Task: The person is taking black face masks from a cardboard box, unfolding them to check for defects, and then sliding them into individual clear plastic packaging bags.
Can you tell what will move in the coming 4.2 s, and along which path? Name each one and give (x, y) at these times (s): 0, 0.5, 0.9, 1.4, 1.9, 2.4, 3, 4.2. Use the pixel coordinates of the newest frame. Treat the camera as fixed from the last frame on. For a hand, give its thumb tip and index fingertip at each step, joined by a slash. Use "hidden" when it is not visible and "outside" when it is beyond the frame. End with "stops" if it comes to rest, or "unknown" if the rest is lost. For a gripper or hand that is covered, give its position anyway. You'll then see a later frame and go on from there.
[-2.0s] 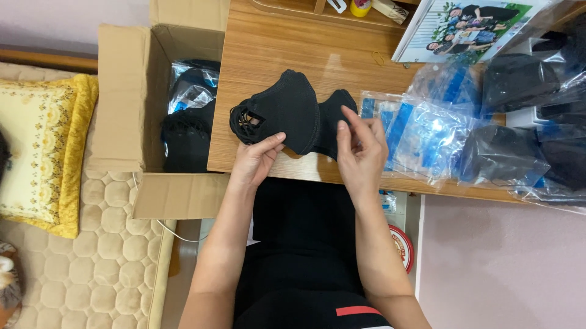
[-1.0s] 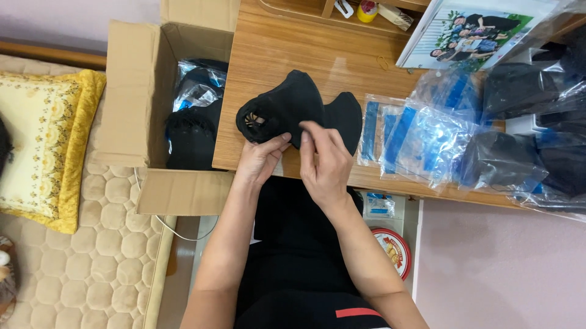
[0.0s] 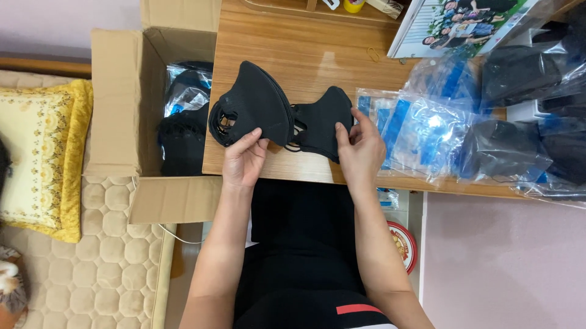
stack of black face masks: (254, 106) (267, 111) (270, 113) (268, 111) (264, 112) (265, 109) (254, 108) (258, 111)
black face mask: hidden hidden hidden (274, 109) (269, 113) (282, 142) (328, 119) (324, 121)
left hand: (257, 132)/(250, 121) (272, 138)/(260, 119) (275, 139)/(263, 117) (274, 141)/(262, 121) (277, 140)/(264, 119) (272, 139)/(260, 119) (256, 130)/(248, 116) (262, 135)/(253, 121)
right hand: (341, 126)/(355, 112) (327, 128)/(337, 113) (329, 128)/(336, 113) (294, 124)/(305, 93) (287, 135)/(295, 116) (309, 147)/(307, 142) (347, 130)/(352, 121) (342, 126)/(353, 118)

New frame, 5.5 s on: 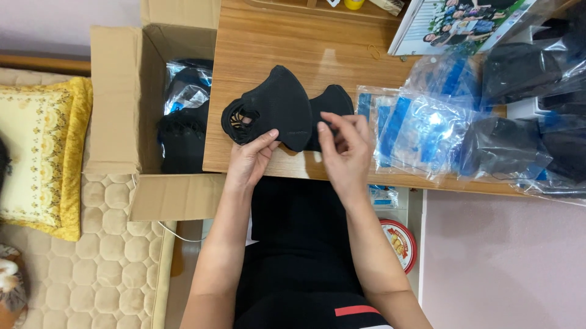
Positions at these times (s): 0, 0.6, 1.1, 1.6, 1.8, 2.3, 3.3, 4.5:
stack of black face masks: (271, 110) (267, 108) (265, 108) (254, 105) (254, 106) (268, 111) (266, 109) (258, 105)
black face mask: (277, 109) (271, 109) (277, 158) (329, 110) (325, 118) (327, 118) (328, 108) hidden
black face mask: hidden hidden hidden hidden hidden (274, 110) (271, 108) (347, 103)
left hand: (276, 134)/(263, 114) (274, 138)/(262, 120) (267, 142)/(264, 127) (256, 133)/(248, 116) (259, 132)/(249, 115) (269, 137)/(261, 119) (274, 139)/(262, 120) (261, 131)/(249, 111)
right hand: (321, 125)/(323, 113) (290, 134)/(291, 125) (310, 156)/(304, 150) (350, 126)/(354, 122) (347, 130)/(358, 117) (343, 132)/(346, 123) (292, 133)/(299, 108) (359, 127)/(364, 125)

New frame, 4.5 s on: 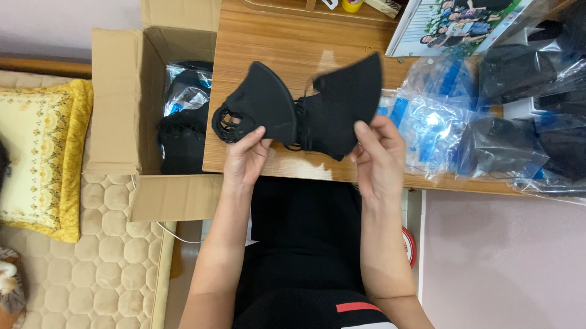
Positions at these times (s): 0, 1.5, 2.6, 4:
stack of black face masks: (258, 107) (268, 109) (265, 103) (270, 111)
black face mask: (346, 103) (327, 106) (327, 106) hidden
black face mask: hidden (274, 108) (299, 142) (326, 116)
left hand: (262, 133)/(249, 113) (274, 138)/(260, 115) (264, 138)/(257, 128) (274, 137)/(261, 116)
right hand: (358, 128)/(363, 125) (299, 131)/(306, 102) (339, 140)/(346, 136) (341, 124)/(342, 113)

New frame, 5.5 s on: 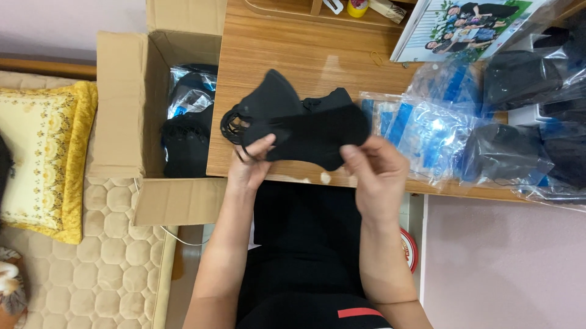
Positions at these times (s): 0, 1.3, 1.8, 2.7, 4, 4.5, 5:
stack of black face masks: (265, 101) (275, 113) (273, 111) (275, 110) (272, 110) stops
black face mask: (313, 135) (335, 115) (335, 115) (335, 115) hidden hidden hidden
black face mask: hidden (281, 112) (279, 110) (275, 116) (333, 116) stops
left hand: (266, 145)/(257, 130) (278, 140)/(266, 120) (278, 139)/(265, 118) (280, 143)/(269, 124) (276, 141)/(264, 122) (276, 140)/(265, 119) (278, 143)/(268, 125)
right hand: (346, 147)/(350, 139) (339, 135)/(335, 122) (306, 142)/(313, 118) (305, 138)/(301, 132) (348, 138)/(349, 126) (327, 136)/(328, 114) (292, 144)/(297, 125)

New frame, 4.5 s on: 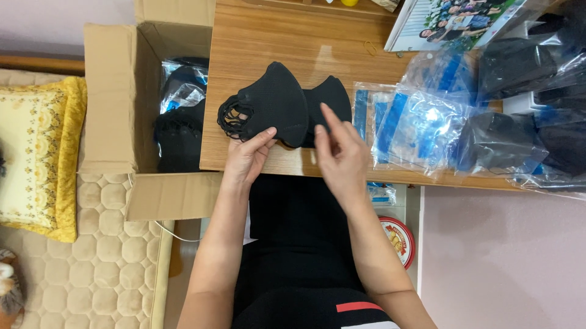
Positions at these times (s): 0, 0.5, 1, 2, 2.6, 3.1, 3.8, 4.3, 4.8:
black face mask: (274, 105) (265, 108) (261, 121) (325, 113) (329, 106) stops
black face mask: hidden hidden hidden hidden hidden (272, 107) (274, 107) (269, 109) (272, 129)
left hand: (271, 135)/(260, 115) (272, 139)/(262, 121) (269, 136)/(257, 120) (260, 135)/(248, 117) (269, 136)/(256, 115) (272, 135)/(259, 113) (274, 138)/(261, 118) (275, 137)/(262, 118) (269, 141)/(258, 124)
right hand: (321, 129)/(322, 107) (286, 138)/(290, 118) (290, 141)/(280, 134) (346, 131)/(353, 116) (311, 134)/(316, 110) (316, 133)/(322, 110) (287, 140)/(302, 110) (286, 141)/(299, 114) (307, 136)/(302, 129)

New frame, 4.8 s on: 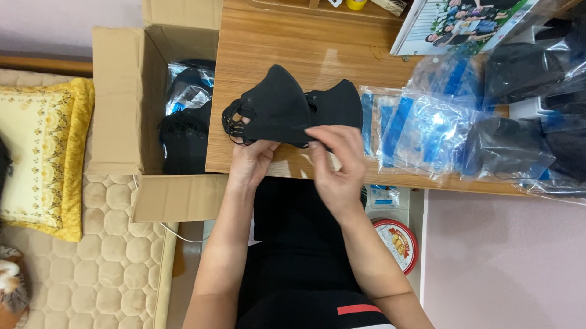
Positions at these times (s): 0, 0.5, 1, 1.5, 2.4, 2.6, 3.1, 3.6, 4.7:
stack of black face masks: (272, 103) (259, 106) (265, 108) (269, 109) (270, 113) (269, 113) (251, 104) (265, 108) (270, 107)
black face mask: (279, 131) (332, 111) (333, 113) (333, 112) (333, 106) (333, 106) hidden hidden hidden
black face mask: hidden hidden hidden (275, 108) (274, 111) (280, 110) (334, 104) (336, 113) (334, 111)
left hand: (274, 142)/(263, 125) (264, 135)/(251, 118) (268, 138)/(257, 121) (274, 140)/(263, 121) (280, 139)/(266, 117) (281, 140)/(266, 117) (256, 131)/(245, 116) (267, 135)/(257, 116) (275, 135)/(264, 116)
right hand: (314, 138)/(309, 131) (351, 128)/(358, 117) (351, 132)/(357, 117) (350, 131)/(353, 117) (302, 128)/(305, 124) (311, 128)/(316, 125) (358, 120)/(360, 119) (356, 124)/(366, 115) (317, 133)/(327, 106)

